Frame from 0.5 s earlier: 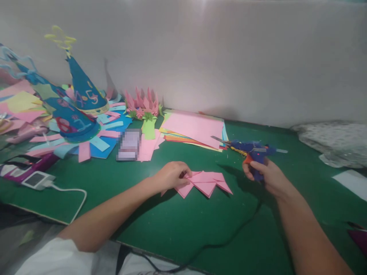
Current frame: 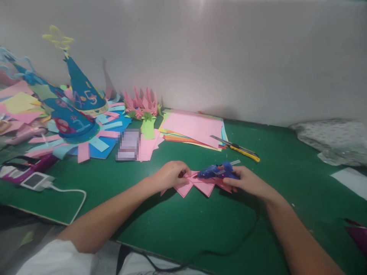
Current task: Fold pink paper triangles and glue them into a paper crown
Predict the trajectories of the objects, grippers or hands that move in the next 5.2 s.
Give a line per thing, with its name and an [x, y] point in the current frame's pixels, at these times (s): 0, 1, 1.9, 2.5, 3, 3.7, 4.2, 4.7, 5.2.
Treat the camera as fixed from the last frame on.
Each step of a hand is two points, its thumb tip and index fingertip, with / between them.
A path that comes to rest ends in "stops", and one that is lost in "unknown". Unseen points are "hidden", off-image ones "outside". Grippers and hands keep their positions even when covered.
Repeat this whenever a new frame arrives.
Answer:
blue hot glue gun: [221, 171] [219, 173] [222, 170] [225, 172] [237, 159] [248, 152] [269, 154] [263, 154] [263, 154]
right hand: [220, 179]/[224, 184] [218, 180]/[229, 191] [220, 177]/[232, 189] [222, 179]/[225, 176] [231, 167]/[235, 172] [246, 157]/[254, 161] [267, 157]/[269, 163] [211, 182]/[204, 185] [203, 183]/[200, 183]

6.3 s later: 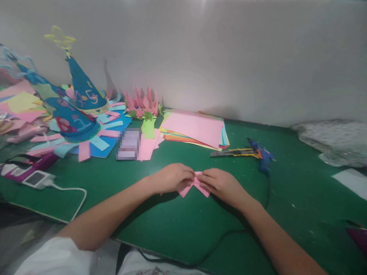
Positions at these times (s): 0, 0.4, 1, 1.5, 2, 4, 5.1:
folded pink paper crown: [196, 183] [196, 182] [198, 181] [199, 181] [191, 171] [199, 119] [193, 116]
left hand: [192, 182]/[193, 184] [195, 186]/[191, 185] [197, 182]/[192, 181] [195, 183]/[197, 175] [194, 161]/[195, 158] [187, 117]/[178, 110] [187, 128]/[187, 126]
right hand: [201, 183]/[198, 181] [201, 183]/[197, 179] [207, 180]/[201, 169] [208, 180]/[201, 171] [229, 153]/[203, 151] [211, 114]/[211, 114] [194, 129]/[192, 120]

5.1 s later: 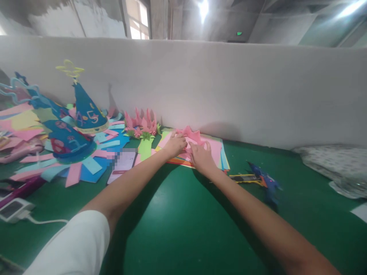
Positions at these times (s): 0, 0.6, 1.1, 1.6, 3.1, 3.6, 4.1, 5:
stack of pink paper strips: [140, 159] [140, 159] [140, 159] [140, 159] [140, 172] [173, 205] [176, 217] [171, 211]
left hand: [185, 150]/[185, 147] [166, 156]/[169, 156] [174, 169]/[177, 169] [186, 202]/[188, 204] [193, 212]/[197, 213] [178, 185]/[185, 180] [182, 196]/[189, 184] [182, 185]/[187, 184]
right hand: [191, 151]/[189, 142] [191, 152]/[186, 147] [195, 151]/[189, 150] [182, 156]/[176, 154] [160, 166]/[155, 166] [195, 187]/[180, 190] [146, 186]/[141, 174] [182, 199]/[177, 193]

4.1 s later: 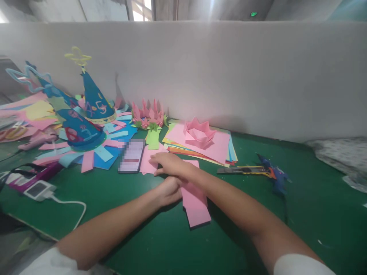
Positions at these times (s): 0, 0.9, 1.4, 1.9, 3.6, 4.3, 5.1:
stack of pink paper strips: [194, 197] [188, 189] [189, 205] [188, 203] [203, 170] [206, 172] [194, 171]
left hand: [191, 184]/[198, 173] [190, 174]/[196, 173] [193, 186]/[201, 184] [192, 184]/[201, 184] [200, 172]/[194, 165] [198, 170]/[200, 171] [192, 166]/[189, 158]
right hand: [155, 174]/[150, 163] [192, 186]/[187, 181] [153, 157]/[150, 156] [152, 153]/[156, 156] [204, 178]/[199, 168] [200, 178]/[197, 169] [205, 175]/[203, 170]

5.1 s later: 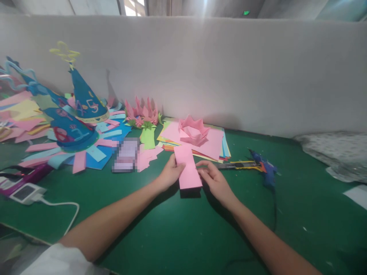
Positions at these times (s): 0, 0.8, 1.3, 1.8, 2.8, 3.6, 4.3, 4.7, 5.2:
stack of pink paper strips: [188, 167] [193, 176] [195, 183] [193, 182] [195, 188] [192, 189] [191, 191] [190, 185] [192, 182]
left hand: [186, 163]/[183, 155] [192, 171]/[191, 163] [191, 173]/[190, 170] [192, 173]/[189, 169] [192, 164]/[194, 169] [195, 168]/[189, 173] [196, 170]/[189, 177] [191, 161]/[190, 165] [194, 168]/[185, 167]
right hand: [199, 171]/[197, 166] [200, 169]/[193, 168] [198, 169]/[192, 166] [197, 171]/[193, 166] [200, 175]/[200, 177] [196, 176]/[199, 180] [195, 172]/[200, 178] [198, 171]/[194, 164] [199, 169]/[199, 169]

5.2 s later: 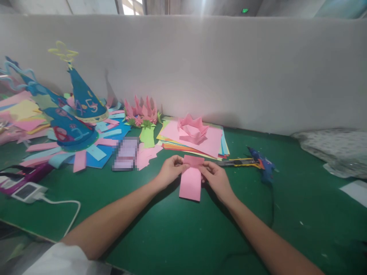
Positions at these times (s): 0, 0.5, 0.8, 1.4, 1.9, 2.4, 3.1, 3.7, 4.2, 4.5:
yellow utility knife: [237, 163] [237, 163] [237, 163] [231, 162] [229, 156] [210, 174] [192, 164] [216, 167] [202, 168] [199, 169]
stack of pink paper strips: [192, 179] [192, 178] [201, 169] [197, 169] [197, 169] [197, 169] [196, 160] [217, 167] [218, 161] [218, 161]
folded pink paper strip: hidden hidden [188, 178] [174, 181] [172, 179] [173, 181] [173, 183] [175, 179] [178, 182] [180, 185]
left hand: [193, 165]/[184, 165] [190, 164]/[185, 166] [186, 162]/[183, 156] [174, 164]/[179, 169] [170, 165]/[178, 168] [178, 171]/[176, 168] [178, 173]/[178, 173] [178, 170]/[179, 171] [184, 172]/[178, 163] [186, 175]/[183, 165]
right hand: [198, 166]/[198, 166] [199, 165]/[199, 167] [205, 157]/[203, 158] [237, 166]/[223, 155] [229, 159]/[223, 151] [218, 175]/[208, 169] [192, 167]/[191, 168] [217, 170]/[212, 171] [191, 170]/[191, 173] [189, 171]/[191, 175]

